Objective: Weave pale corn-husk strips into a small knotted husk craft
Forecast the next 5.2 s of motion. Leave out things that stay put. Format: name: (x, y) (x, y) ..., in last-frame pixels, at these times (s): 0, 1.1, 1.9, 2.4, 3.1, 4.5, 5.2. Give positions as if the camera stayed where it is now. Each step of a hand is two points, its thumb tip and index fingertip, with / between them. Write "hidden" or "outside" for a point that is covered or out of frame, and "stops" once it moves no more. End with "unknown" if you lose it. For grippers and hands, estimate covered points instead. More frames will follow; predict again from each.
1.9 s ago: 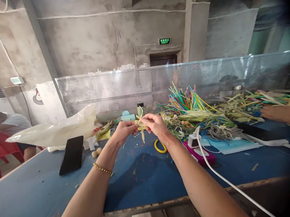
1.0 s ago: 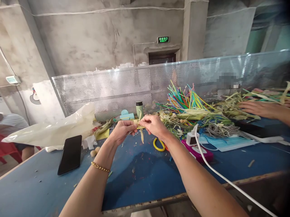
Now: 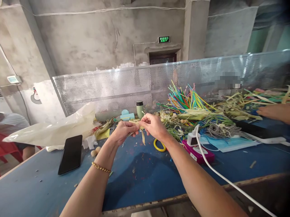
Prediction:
knotted pale corn-husk strips: (140, 124) (138, 130) (139, 124) (139, 126) (140, 125) stops
left hand: (142, 127)/(139, 131) (147, 145)/(143, 148) (142, 129)/(139, 132) (143, 131)/(139, 134) (141, 121)/(141, 130) (144, 122)/(143, 126) (146, 125)/(146, 129)
right hand: (136, 121)/(142, 124) (135, 126)/(135, 128) (137, 125)/(142, 127) (138, 130)/(139, 129) (138, 127)/(140, 127) (140, 122)/(142, 123) (141, 119)/(145, 125)

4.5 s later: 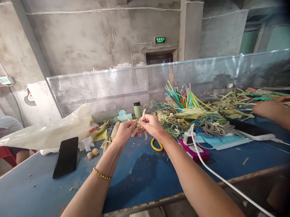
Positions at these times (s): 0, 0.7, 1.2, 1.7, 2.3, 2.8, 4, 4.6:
left hand: (140, 122)/(140, 126) (143, 125)/(143, 130) (143, 127)/(142, 128) (138, 122)/(136, 124) (137, 121)/(134, 124) (138, 120)/(137, 124) (138, 122)/(137, 126) (139, 123)/(137, 127)
right hand: (137, 122)/(139, 124) (138, 120)/(142, 126) (139, 117)/(142, 123) (134, 126)/(139, 134) (137, 132)/(139, 137) (139, 118)/(142, 125) (137, 123)/(138, 125) (138, 123)/(139, 126)

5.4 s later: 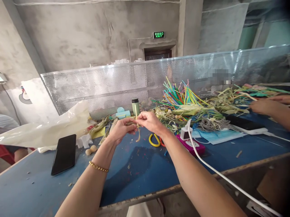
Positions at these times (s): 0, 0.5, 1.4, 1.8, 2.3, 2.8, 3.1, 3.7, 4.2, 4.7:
knotted pale corn-husk strips: (136, 122) (135, 122) (136, 121) (131, 119) (133, 119) (132, 121) (132, 121) (134, 120) (133, 117) (133, 117)
left hand: (139, 126)/(138, 124) (141, 127)/(137, 127) (138, 122)/(135, 125) (133, 118)/(130, 122) (136, 118)/(134, 122) (134, 118)/(129, 123) (133, 118)/(130, 122) (137, 122)/(135, 124) (135, 119)/(133, 121) (136, 118)/(134, 121)

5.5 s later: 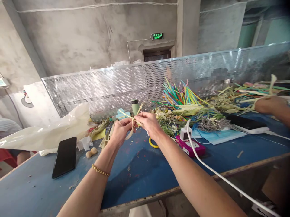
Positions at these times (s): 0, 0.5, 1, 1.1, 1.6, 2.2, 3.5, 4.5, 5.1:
left hand: (138, 121)/(137, 125) (138, 123)/(138, 127) (137, 122)/(137, 125) (137, 121)/(137, 124) (138, 120)/(137, 127) (136, 124)/(133, 133) (140, 128)/(135, 132) (138, 131)/(135, 132) (137, 126)/(137, 126)
right hand: (132, 116)/(135, 119) (133, 116)/(136, 119) (135, 115)/(138, 118) (135, 116)/(137, 118) (135, 117)/(138, 120) (133, 118)/(137, 122) (134, 117)/(138, 123) (132, 124)/(133, 127) (138, 117)/(139, 121)

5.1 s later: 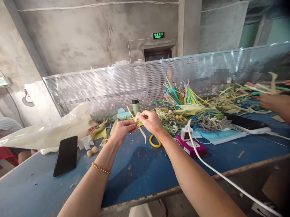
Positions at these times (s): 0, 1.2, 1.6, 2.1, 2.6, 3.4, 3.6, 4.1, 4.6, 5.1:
knotted pale corn-husk strips: (137, 121) (134, 121) (136, 120) (136, 120) (134, 119) (132, 118) (132, 119) (130, 119) (130, 117) (129, 117)
left hand: (138, 126)/(138, 125) (137, 125)/(136, 126) (138, 123)/(138, 123) (138, 121)/(136, 124) (137, 120)/(135, 125) (133, 118)/(132, 124) (133, 120)/(133, 123) (133, 120)/(132, 125) (133, 120)/(130, 125) (131, 120)/(129, 125)
right hand: (139, 116)/(140, 120) (135, 120)/(135, 122) (137, 117)/(138, 121) (136, 118)/(137, 121) (135, 121)/(136, 124) (132, 118)/(136, 125) (134, 116)/(134, 120) (132, 119)/(132, 121) (131, 118)/(132, 121) (129, 118)/(131, 121)

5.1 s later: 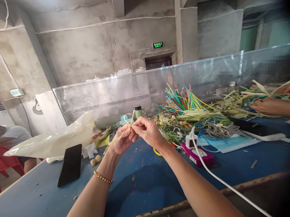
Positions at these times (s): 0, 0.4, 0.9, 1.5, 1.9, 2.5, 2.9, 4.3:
knotted pale corn-husk strips: (131, 125) (130, 125) (136, 123) (136, 123) (136, 123) (136, 126) (138, 133) (141, 134)
left hand: (133, 128)/(131, 134) (130, 130)/(130, 135) (136, 126)/(138, 122) (136, 125)/(138, 124) (136, 124)/(137, 127) (136, 126)/(137, 130) (142, 134)/(140, 139) (142, 137)/(145, 137)
right hand: (131, 126)/(134, 129) (132, 123)/(133, 127) (136, 121)/(138, 123) (137, 121)/(138, 123) (137, 121)/(139, 123) (136, 123)/(139, 125) (139, 133)/(142, 135) (142, 133)/(146, 140)

